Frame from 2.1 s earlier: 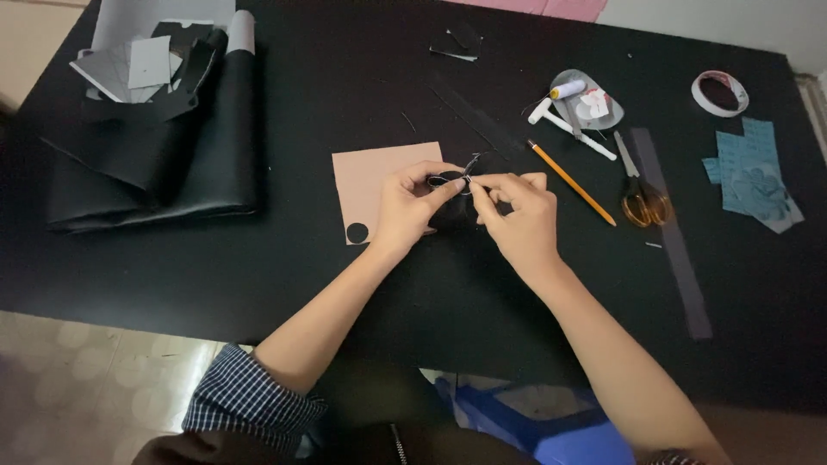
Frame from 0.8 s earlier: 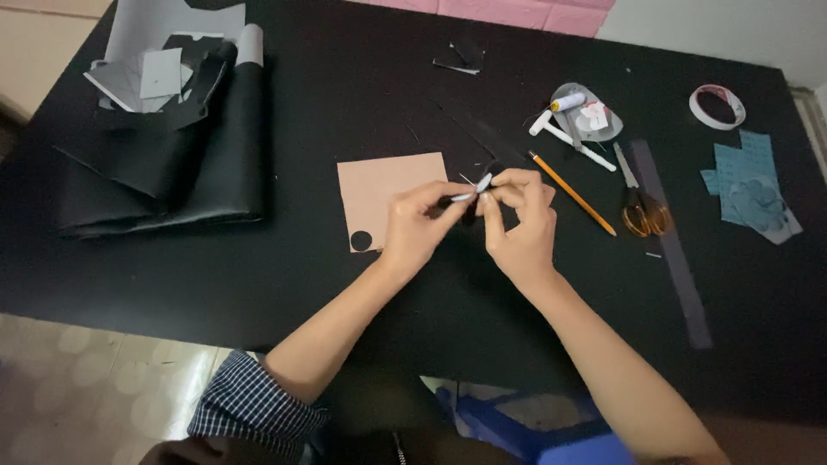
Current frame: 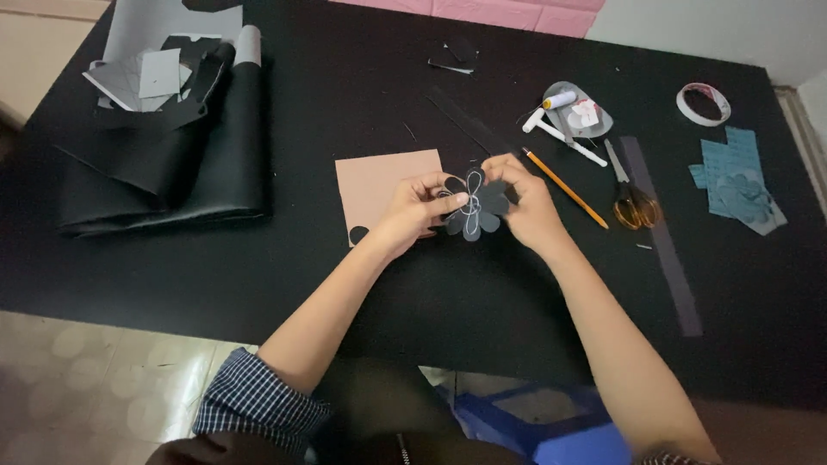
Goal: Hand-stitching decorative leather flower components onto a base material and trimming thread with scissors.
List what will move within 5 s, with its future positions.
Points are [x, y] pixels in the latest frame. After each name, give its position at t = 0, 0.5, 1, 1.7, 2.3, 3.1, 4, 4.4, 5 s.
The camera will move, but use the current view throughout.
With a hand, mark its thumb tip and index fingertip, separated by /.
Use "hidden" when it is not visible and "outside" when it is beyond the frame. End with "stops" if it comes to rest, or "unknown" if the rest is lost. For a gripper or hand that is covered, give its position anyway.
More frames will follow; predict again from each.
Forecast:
leather daisy flower: [473, 207] [469, 199] [482, 218] [451, 216] [460, 196] [476, 206] [469, 209] stops
amber-handled scissors: [628, 192] [628, 192] [628, 192] [628, 192] [628, 192] [628, 192] [644, 230] [541, 244] [519, 242]
sewing needle with white thread: [483, 165] [533, 150] [554, 167] [529, 162] [550, 150] [498, 166] [462, 130] [461, 129] [463, 120]
left hand: [470, 197]/[467, 187] [463, 191]/[460, 183] [475, 213]/[474, 202] [438, 174]/[477, 196] [470, 202]/[462, 183] [499, 190]/[502, 179] [470, 145]/[472, 149] [475, 143]/[474, 144] [472, 135]/[474, 138]
right hand: [479, 196]/[483, 195] [569, 132]/[568, 142] [586, 130]/[577, 141] [551, 141]/[546, 136] [594, 124]/[591, 122] [500, 169]/[501, 164] [642, 258]/[649, 245] [550, 270]/[575, 265] [532, 264]/[552, 261]

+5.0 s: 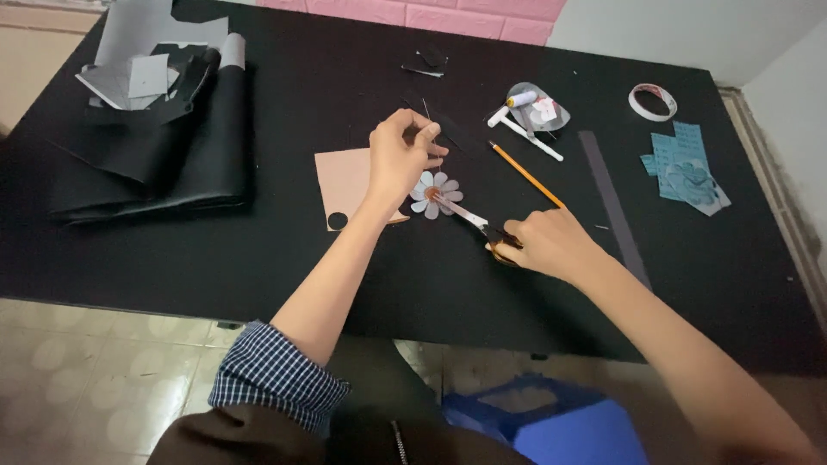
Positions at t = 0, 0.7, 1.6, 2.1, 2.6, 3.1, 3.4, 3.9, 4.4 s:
amber-handled scissors: [486, 227] [492, 226] [592, 195] stops
sewing needle with white thread: [426, 112] [428, 73] [418, 190] [418, 189] [399, 108] [411, 110] [419, 104] [441, 171] [410, 154]
left hand: [435, 125]/[438, 128] [438, 88]/[441, 95] [408, 185]/[429, 168] [417, 182]/[425, 171] [403, 119]/[406, 125] [420, 124]/[422, 126] [425, 120]/[437, 116] [437, 180]/[444, 185] [405, 156]/[407, 162]
right hand: [499, 249]/[518, 246] [495, 249]/[523, 255] [458, 202]/[460, 197] [448, 188]/[447, 204] [481, 282]/[491, 191] [239, 451]/outside [313, 402]/[274, 382] [438, 165]/[438, 163] [473, 237]/[478, 192]

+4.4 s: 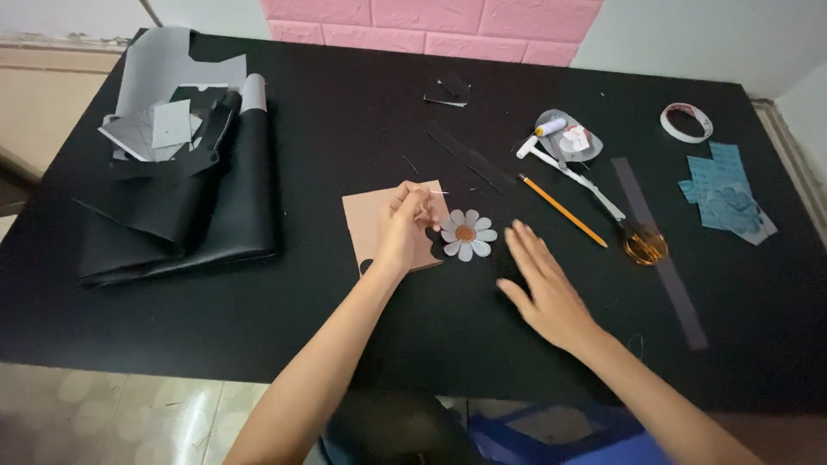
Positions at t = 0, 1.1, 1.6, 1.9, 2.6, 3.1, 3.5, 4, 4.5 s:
white thread spool: [550, 127] [550, 130] [564, 105] [515, 143] [452, 186] [442, 184] [433, 183] [450, 222] [448, 204]
sewing needle with white thread: [437, 192] [458, 217] [461, 214] [463, 198] hidden hidden hidden hidden hidden
left hand: [431, 194]/[434, 201] [456, 217]/[452, 211] [459, 210]/[461, 203] [466, 213]/[465, 208] [447, 199]/[445, 194] [433, 194]/[430, 193] [427, 194]/[424, 196] [448, 219]/[445, 214] [442, 199]/[441, 194]
right hand: [506, 279]/[510, 231] [556, 139]/[555, 129] [563, 108]/[569, 98] [525, 140]/[519, 122] [481, 175]/[482, 167] [547, 136]/[553, 117] [588, 120]/[600, 98] [506, 156]/[548, 104] [469, 181]/[487, 140]

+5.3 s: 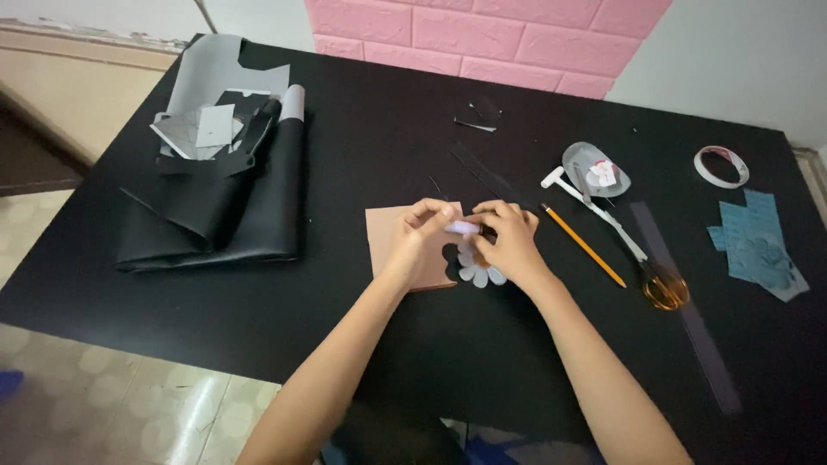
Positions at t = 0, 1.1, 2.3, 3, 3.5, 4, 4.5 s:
white thread spool: [463, 227] [553, 205] stops
sewing needle with white thread: hidden [419, 182] [466, 224] [474, 218] [490, 225] [492, 232] [492, 233]
left hand: [455, 208]/[454, 207] [428, 185]/[431, 184] [468, 214]/[467, 210] [473, 216]/[475, 209] [494, 237]/[495, 221] [496, 246]/[499, 233] [491, 244]/[498, 234]
right hand: [472, 236]/[469, 219] [554, 203]/[563, 196] [483, 222]/[479, 223] [497, 214]/[494, 209] [495, 220]/[498, 214] [494, 232]/[496, 226] [496, 237]/[497, 231]

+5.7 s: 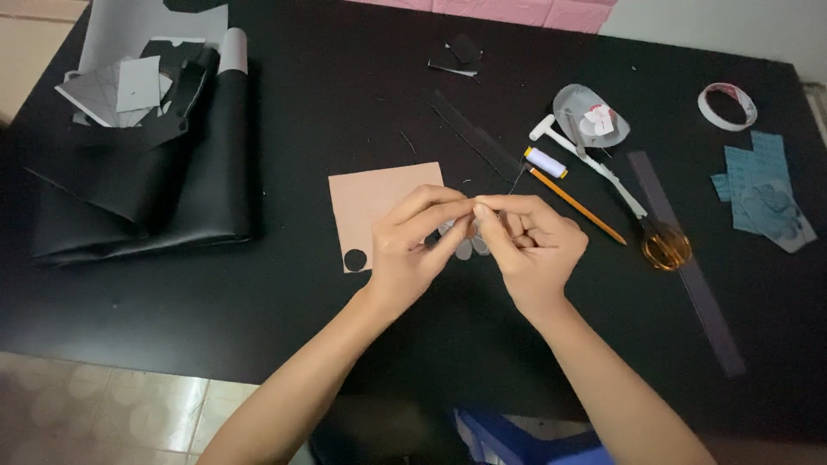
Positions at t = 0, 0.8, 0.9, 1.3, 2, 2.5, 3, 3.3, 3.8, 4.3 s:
sewing needle with white thread: [472, 200] [475, 194] [476, 195] [474, 197] [476, 199] [444, 170] [444, 179] [426, 165] [415, 164] [387, 148]
left hand: [471, 214]/[480, 202] [469, 206]/[477, 191] [469, 207]/[477, 192] [469, 209]/[478, 195] [451, 209]/[475, 198] [440, 183]/[439, 176] [440, 173]/[436, 178] [422, 164]/[414, 171] [409, 156]/[407, 171] [372, 138]/[372, 156]
right hand: [479, 207]/[482, 196] [481, 194]/[478, 186] [482, 195]/[479, 187] [482, 197]/[479, 189] [489, 188]/[487, 196] [569, 144]/[566, 151] [511, 169]/[511, 170] [526, 169]/[528, 171] [518, 162]/[522, 164] [512, 167]/[515, 171]

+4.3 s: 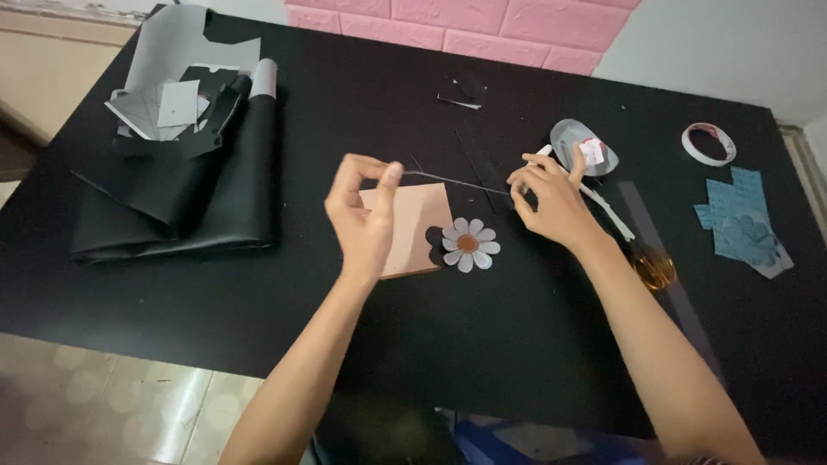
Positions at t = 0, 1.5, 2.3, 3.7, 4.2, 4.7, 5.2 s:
amber-handled scissors: [642, 253] [642, 253] [636, 259] [626, 240] [641, 224] [637, 227] [658, 246]
sewing needle with white thread: [404, 172] [316, 205] [319, 194] [323, 203] [344, 197] [347, 212] [347, 212]
left hand: [392, 162]/[391, 178] [266, 168]/[292, 180] [285, 162]/[309, 163] [279, 164]/[300, 175] [350, 194]/[352, 178] [476, 215]/[482, 191] [462, 193]/[466, 192]
right hand: [514, 194]/[517, 197] [609, 204]/[609, 205] [636, 256]/[616, 282] [612, 232]/[608, 245] [640, 241]/[661, 236] [636, 242]/[652, 241] [561, 185]/[559, 178]

